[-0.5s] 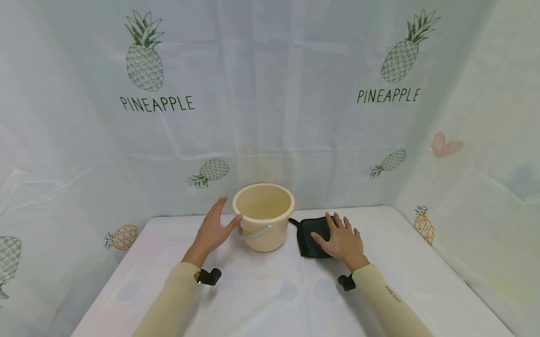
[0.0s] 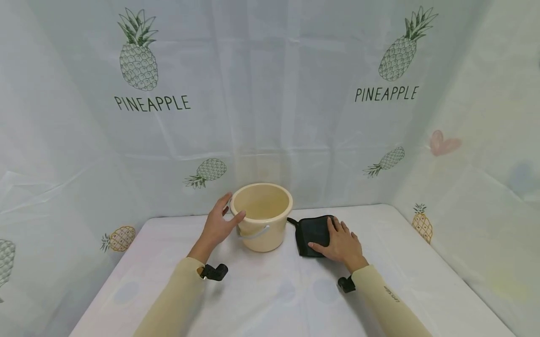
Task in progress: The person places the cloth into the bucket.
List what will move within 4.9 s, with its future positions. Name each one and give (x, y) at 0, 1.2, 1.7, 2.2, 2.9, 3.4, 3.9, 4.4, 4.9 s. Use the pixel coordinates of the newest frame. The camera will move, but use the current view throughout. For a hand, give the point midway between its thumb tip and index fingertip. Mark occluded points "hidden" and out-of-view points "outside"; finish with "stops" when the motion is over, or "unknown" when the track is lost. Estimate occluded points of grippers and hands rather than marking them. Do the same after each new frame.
black cloth: (314, 235) (315, 237) (313, 237) (315, 233) (320, 214) (321, 202) (321, 192) (322, 183) (320, 181)
right hand: (323, 234) (326, 245) (327, 246) (331, 241) (337, 223) (339, 212) (339, 201) (341, 192) (339, 189)

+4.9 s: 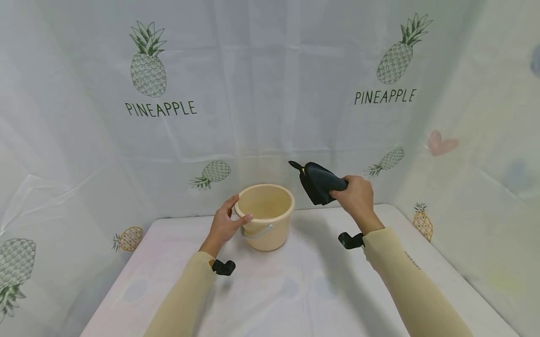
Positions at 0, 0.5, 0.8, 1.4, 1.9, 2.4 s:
black cloth: (321, 182) (307, 182) (294, 180) (269, 180) (258, 183) (261, 211)
right hand: (339, 189) (324, 188) (311, 186) (283, 185) (273, 187) (271, 187)

